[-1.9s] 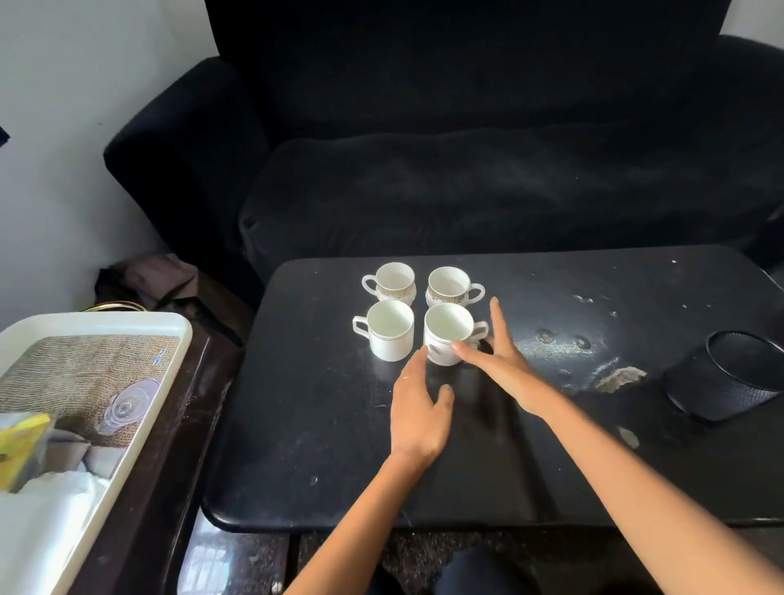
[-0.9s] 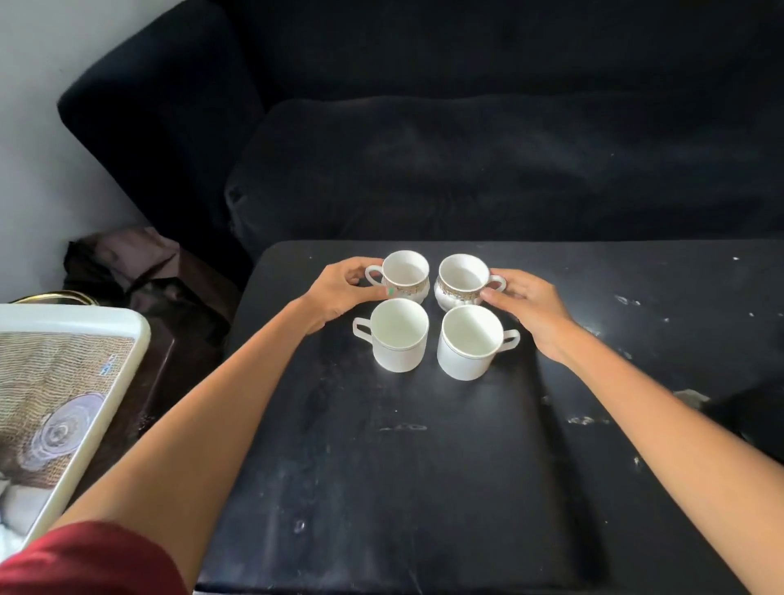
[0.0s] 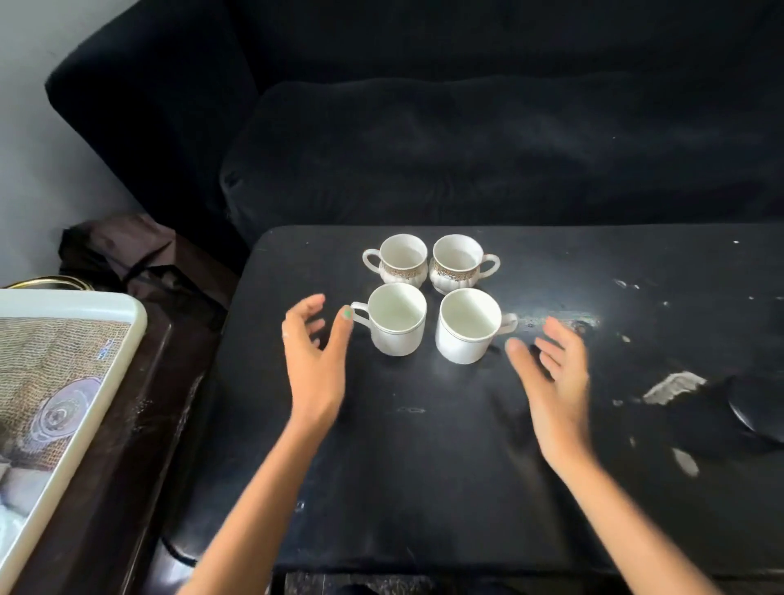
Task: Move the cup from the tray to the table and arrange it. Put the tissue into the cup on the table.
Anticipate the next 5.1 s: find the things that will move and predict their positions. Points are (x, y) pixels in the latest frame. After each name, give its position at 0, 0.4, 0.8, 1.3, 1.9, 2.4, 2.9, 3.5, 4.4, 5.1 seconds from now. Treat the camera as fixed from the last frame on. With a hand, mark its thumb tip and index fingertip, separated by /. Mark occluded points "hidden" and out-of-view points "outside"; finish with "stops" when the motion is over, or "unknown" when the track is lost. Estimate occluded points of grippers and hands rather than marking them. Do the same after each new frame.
plain white cup: (397, 319) (397, 319) (402, 311) stops
plain white cup: (467, 325) (466, 324) (460, 316) stops
stack of white tissues: (7, 530) (7, 530) (7, 530) (7, 530) (7, 530) (7, 530) (7, 530) (7, 530) outside (64, 423)
left hand: (346, 312)/(325, 298) (398, 343)/(367, 316) (404, 336)/(374, 316) (404, 327)/(371, 312) (406, 333)/(361, 318) (401, 427)/(337, 372) outside outside outside outside
right hand: (511, 344)/(542, 320) (465, 354)/(524, 320) (459, 340)/(506, 312) (455, 328)/(503, 301) (451, 349)/(533, 308) (432, 419)/(497, 354) (81, 526)/(179, 359) outside outside (8, 520)/(12, 486)

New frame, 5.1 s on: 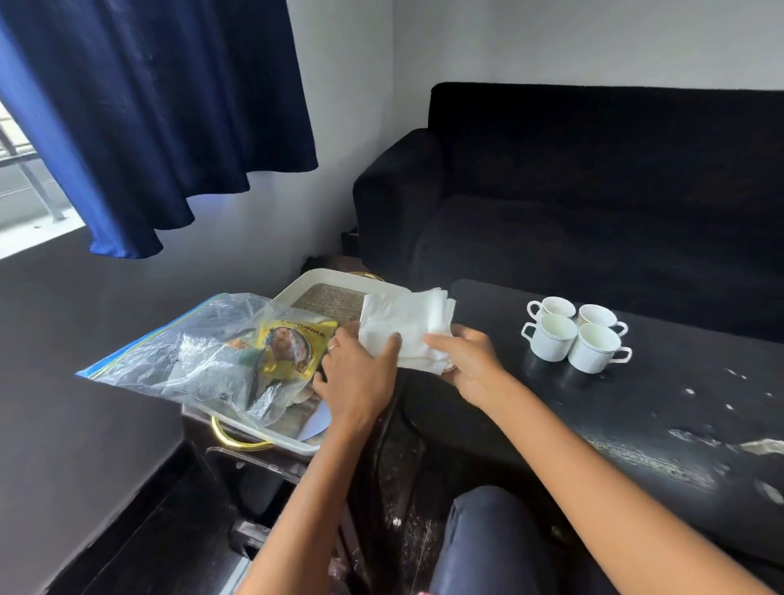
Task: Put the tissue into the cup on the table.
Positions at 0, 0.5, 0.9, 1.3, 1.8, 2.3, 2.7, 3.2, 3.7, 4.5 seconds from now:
stack of white tissues: (405, 328) (469, 348) (457, 354) (447, 351) (455, 360) (465, 384) (466, 386) (461, 382) (467, 387) (556, 370)
left hand: (394, 330)/(357, 326) (436, 325)/(462, 333) (455, 350)/(464, 349) (456, 353)/(460, 351) (468, 360)/(468, 354) (474, 367)/(476, 360) (470, 363)/(473, 359) (465, 361)/(472, 359) (464, 364)/(471, 359) (534, 371)/(539, 364)
right hand: (420, 341)/(424, 330) (475, 372)/(474, 346) (468, 376)/(467, 349) (487, 379)/(496, 374) (488, 357)/(490, 326) (468, 330)/(464, 287) (464, 332)/(462, 294) (493, 336)/(469, 343) (499, 384)/(497, 379) (597, 370)/(598, 370)

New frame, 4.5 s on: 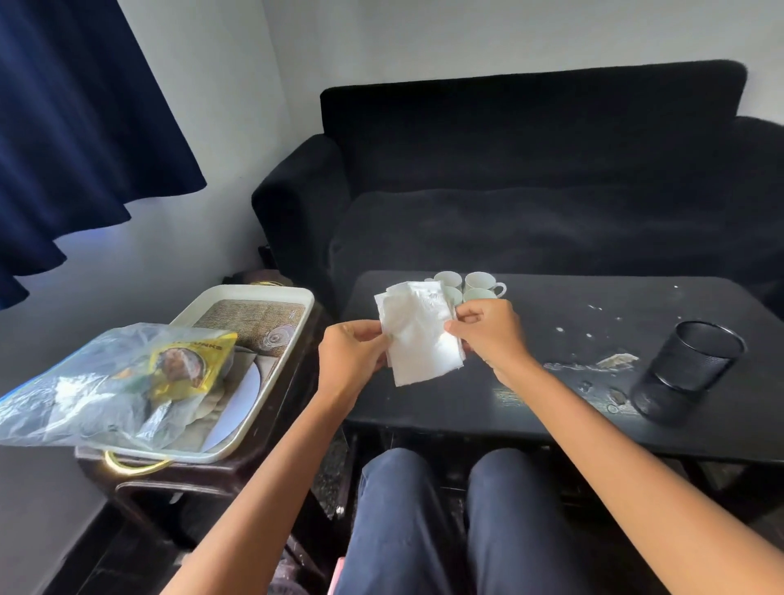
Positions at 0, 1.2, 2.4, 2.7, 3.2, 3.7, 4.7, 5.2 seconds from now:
stack of white tissues: (419, 331) (718, 297) (711, 336) (707, 339) (679, 332) (592, 308) (546, 272) (544, 274)
black mesh cup holder: (695, 357) (695, 357) (695, 357) (695, 357) (662, 352) (581, 329) (539, 286) (537, 286)
left hand: (392, 335)/(396, 329) (692, 295)/(700, 293) (688, 322)/(684, 305) (660, 356)/(653, 341) (643, 371)/(637, 347) (568, 354)/(559, 322) (535, 317)/(512, 289) (538, 336)/(522, 312)
right hand: (447, 323)/(448, 324) (728, 313)/(742, 305) (731, 337)/(743, 319) (736, 378)/(753, 352) (663, 376)/(688, 351) (590, 360)/(603, 325) (550, 329)/(559, 291) (549, 343)/(556, 319)

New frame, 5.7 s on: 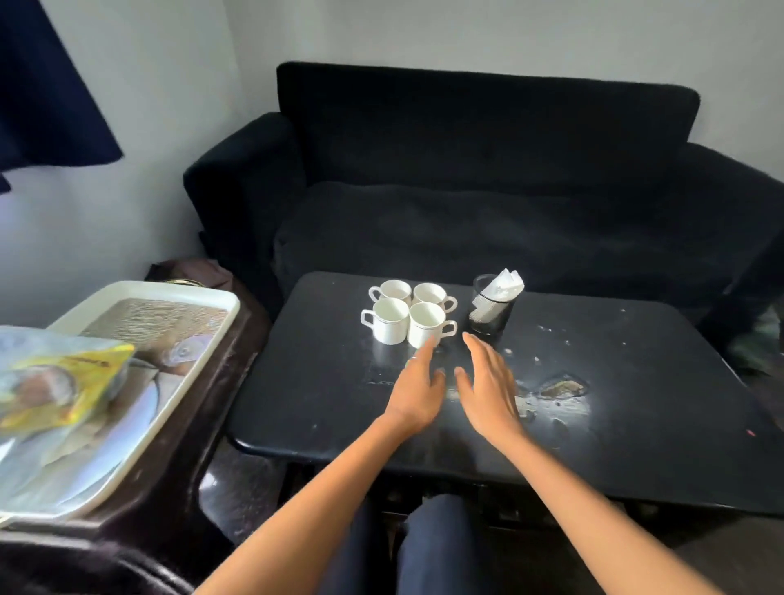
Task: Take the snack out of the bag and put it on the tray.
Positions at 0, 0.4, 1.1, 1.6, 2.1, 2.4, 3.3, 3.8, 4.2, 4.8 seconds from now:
clear zip bag of snacks with blue seal: (43, 386) (43, 386) (43, 386) (24, 385) (50, 339) (87, 296) (231, 322) (211, 361) (198, 386) (196, 392)
maroon and orange snack packet: hidden hidden hidden hidden hidden hidden (88, 338) (79, 349) (80, 365) (99, 369)
left hand: (440, 370)/(432, 332) (256, 346)/(232, 293) (12, 411)/outside outside outside outside (118, 406)/(161, 366) (172, 315)/(185, 306) (205, 317)/(221, 322) (229, 338)/(237, 344)
right hand: (459, 367)/(465, 331) (313, 338)/(313, 300) (58, 390)/(49, 354) (66, 448)/(59, 403) (92, 457)/(69, 399) (59, 442)/(47, 383) (193, 307)/(205, 298) (192, 363)/(195, 325) (192, 393)/(180, 377) (255, 330)/(255, 330)

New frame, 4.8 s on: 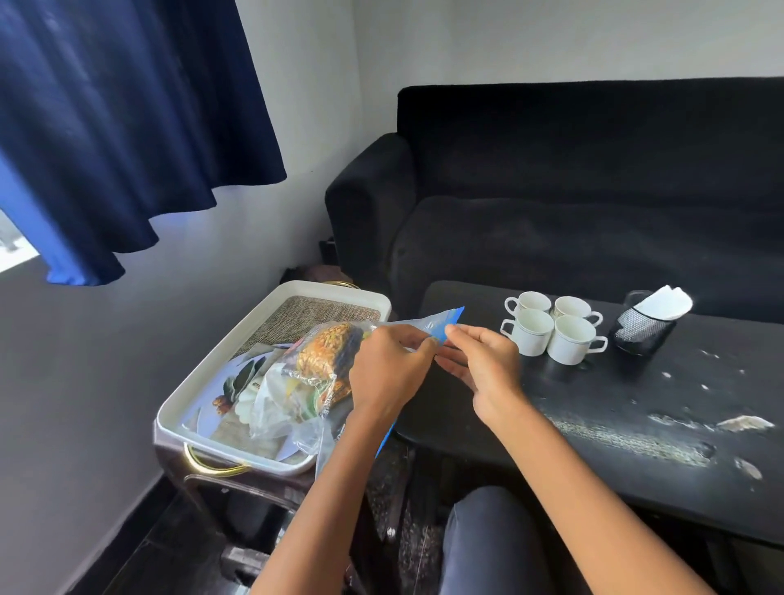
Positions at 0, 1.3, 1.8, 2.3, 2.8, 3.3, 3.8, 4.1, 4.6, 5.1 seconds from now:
clear zip bag of snacks with blue seal: (333, 383) (321, 394) (317, 393) (332, 387) (349, 396) (352, 390) (365, 372) (365, 368) (353, 379) (357, 380)
left hand: (431, 334)/(433, 340) (420, 336)/(420, 344) (416, 328)/(424, 333) (418, 362)/(412, 374) (388, 352)/(398, 353) (426, 376)/(420, 378) (351, 339)/(354, 336) (371, 338)/(375, 341) (361, 400)/(359, 411) (313, 377)/(311, 369)
right hand: (446, 328)/(448, 328) (434, 345)/(437, 341) (439, 333)/(440, 336) (431, 362)/(425, 358) (423, 360)/(425, 364) (418, 384)/(416, 380) (442, 399)/(446, 388) (392, 400)/(419, 413) (385, 438)/(388, 435) (419, 412)/(420, 441)

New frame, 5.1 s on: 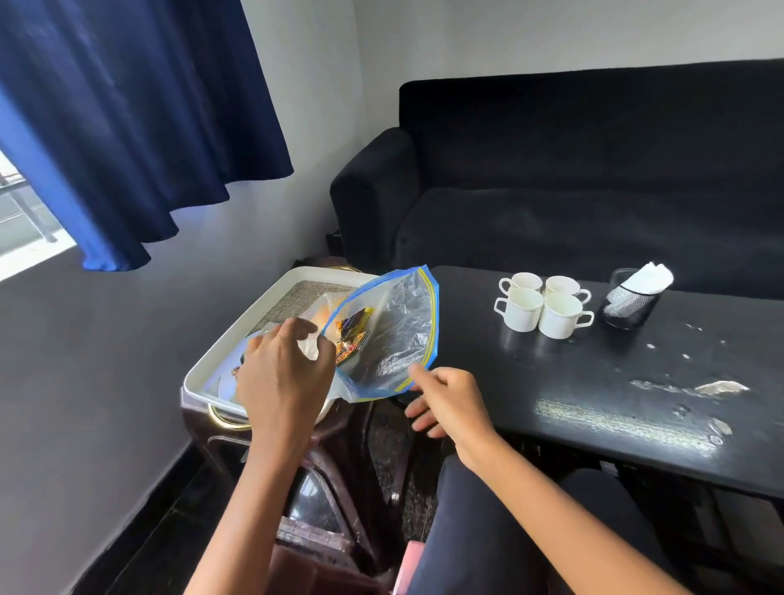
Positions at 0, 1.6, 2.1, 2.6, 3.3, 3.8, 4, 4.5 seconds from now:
clear zip bag of snacks with blue seal: (355, 337) (309, 313) (305, 323) (311, 328) (310, 326) (309, 317) stops
maroon and orange snack packet: (325, 314) hidden (312, 302) (370, 297) (408, 258) (354, 285) (355, 288) (336, 280)
left hand: (318, 335)/(317, 330) (327, 320)/(304, 292) (322, 321)/(300, 296) (325, 324)/(304, 305) (278, 337)/(283, 343) (262, 323)/(272, 315) (266, 315)/(277, 313) (275, 315)/(287, 313)

